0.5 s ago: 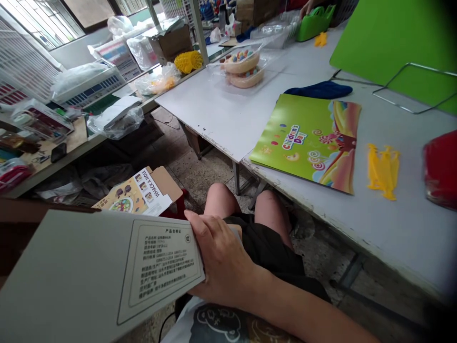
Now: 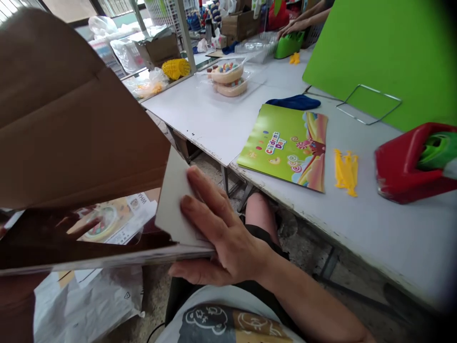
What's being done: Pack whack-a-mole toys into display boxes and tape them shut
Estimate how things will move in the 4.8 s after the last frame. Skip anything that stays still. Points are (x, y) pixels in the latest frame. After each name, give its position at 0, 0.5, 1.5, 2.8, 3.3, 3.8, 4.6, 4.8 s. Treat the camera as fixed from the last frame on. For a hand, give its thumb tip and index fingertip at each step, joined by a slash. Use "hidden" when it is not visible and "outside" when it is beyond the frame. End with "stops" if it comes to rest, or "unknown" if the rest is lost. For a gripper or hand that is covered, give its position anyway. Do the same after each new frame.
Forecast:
whack-a-mole display box: (100, 200) (141, 200) (180, 216) (176, 222) (202, 167) (227, 115) (255, 156) (257, 154)
piece of clear tape: hidden hidden hidden hidden hidden hidden (443, 172) (437, 183)
right hand: (174, 273)/(182, 197) (212, 174)/(210, 128) (271, 152)/(238, 129) (257, 178)/(234, 151) unknown

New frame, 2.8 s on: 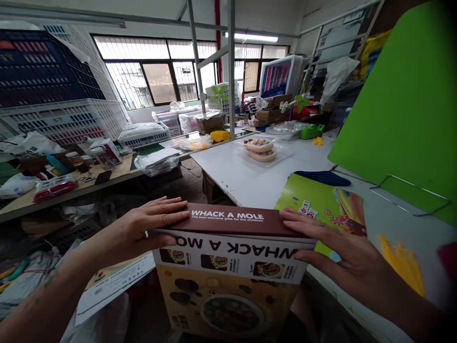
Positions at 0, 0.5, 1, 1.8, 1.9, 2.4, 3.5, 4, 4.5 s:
whack-a-mole display box: (230, 267) (255, 226) (275, 193) (291, 223) (293, 222) (292, 211) (293, 216) (291, 224) (249, 238)
piece of clear tape: hidden hidden hidden outside outside (316, 258) hidden hidden hidden

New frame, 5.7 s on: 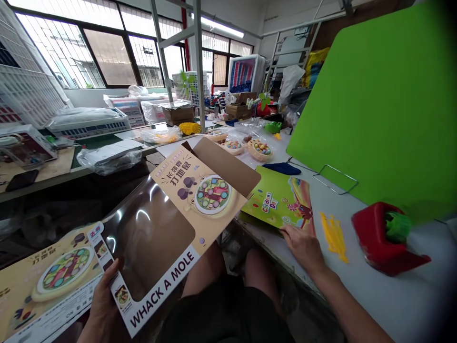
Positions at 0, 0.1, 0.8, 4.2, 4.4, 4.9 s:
whack-a-mole display box: (175, 229) (173, 230) (191, 272) hidden hidden (221, 266)
green Children's Day card: (282, 202) (281, 202) (249, 230) hidden hidden (200, 262)
whack-a-mole toy in clear tray: (260, 149) (260, 149) (260, 149) (259, 143) (262, 138) (247, 219)
right hand: (283, 229)/(279, 231) (282, 231)/(279, 232) (260, 251)/(241, 217) (269, 147)/(271, 148) (277, 138)/(280, 140) (287, 269)/(264, 256)

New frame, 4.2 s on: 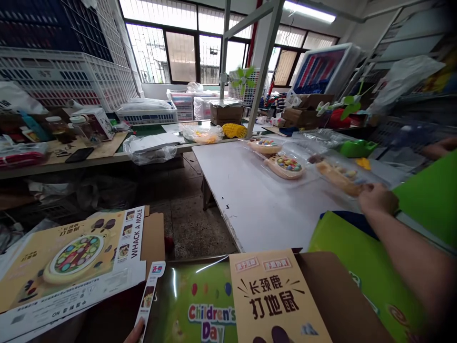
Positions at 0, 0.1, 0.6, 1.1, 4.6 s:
whack-a-mole toy in clear tray: (341, 175) (353, 169) outside outside outside
right hand: (359, 185)/(361, 187) (392, 177)/(393, 181) outside outside unknown

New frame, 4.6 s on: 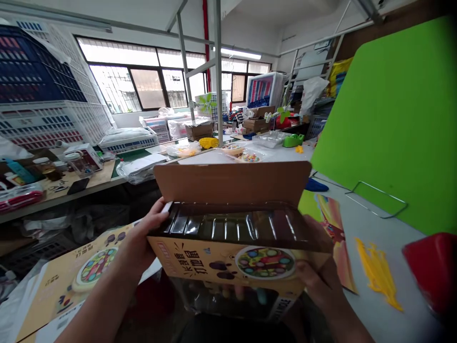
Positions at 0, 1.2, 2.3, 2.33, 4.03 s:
whack-a-mole display box: (236, 248) (236, 250) (229, 249) (228, 249) (259, 252)
whack-a-mole toy in clear tray: (232, 227) (228, 288) (228, 289) (227, 289) hidden
right hand: (294, 255)/(296, 221) (280, 236)/(272, 211) (279, 228)/(269, 212) (280, 227)/(270, 213) (450, 290)/(453, 313)

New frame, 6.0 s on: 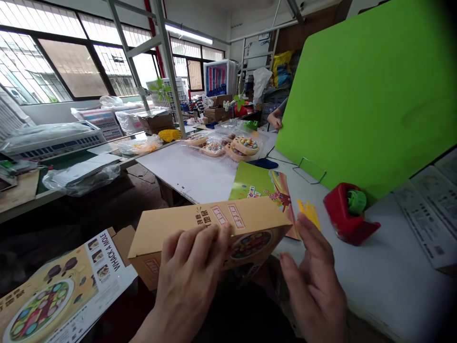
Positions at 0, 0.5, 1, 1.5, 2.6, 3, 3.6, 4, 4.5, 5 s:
whack-a-mole display box: (214, 238) (223, 242) (208, 283) (246, 303) (231, 278) (233, 279) (243, 282) (246, 280) (242, 281) (237, 283)
yellow plastic handle: hidden hidden (309, 214) (313, 208) (253, 255) (263, 251) (265, 251) (267, 250) (215, 242) (204, 252)
left hand: (219, 254)/(229, 230) (171, 273)/(171, 244) (199, 312)/(191, 241) outside/(249, 257) (210, 249)/(204, 236) (211, 249)/(205, 236) (212, 252)/(206, 239) (209, 250)/(204, 238) (190, 243)/(192, 214) (185, 241)/(185, 210)
right hand: (283, 255)/(290, 224) (282, 234)/(284, 212) (306, 219)/(306, 217) (320, 217)/(317, 214) (275, 253)/(253, 253) (285, 251)/(263, 250) (262, 248)/(271, 261) (251, 245)/(249, 268) (213, 249)/(223, 258) (221, 256)/(214, 259)

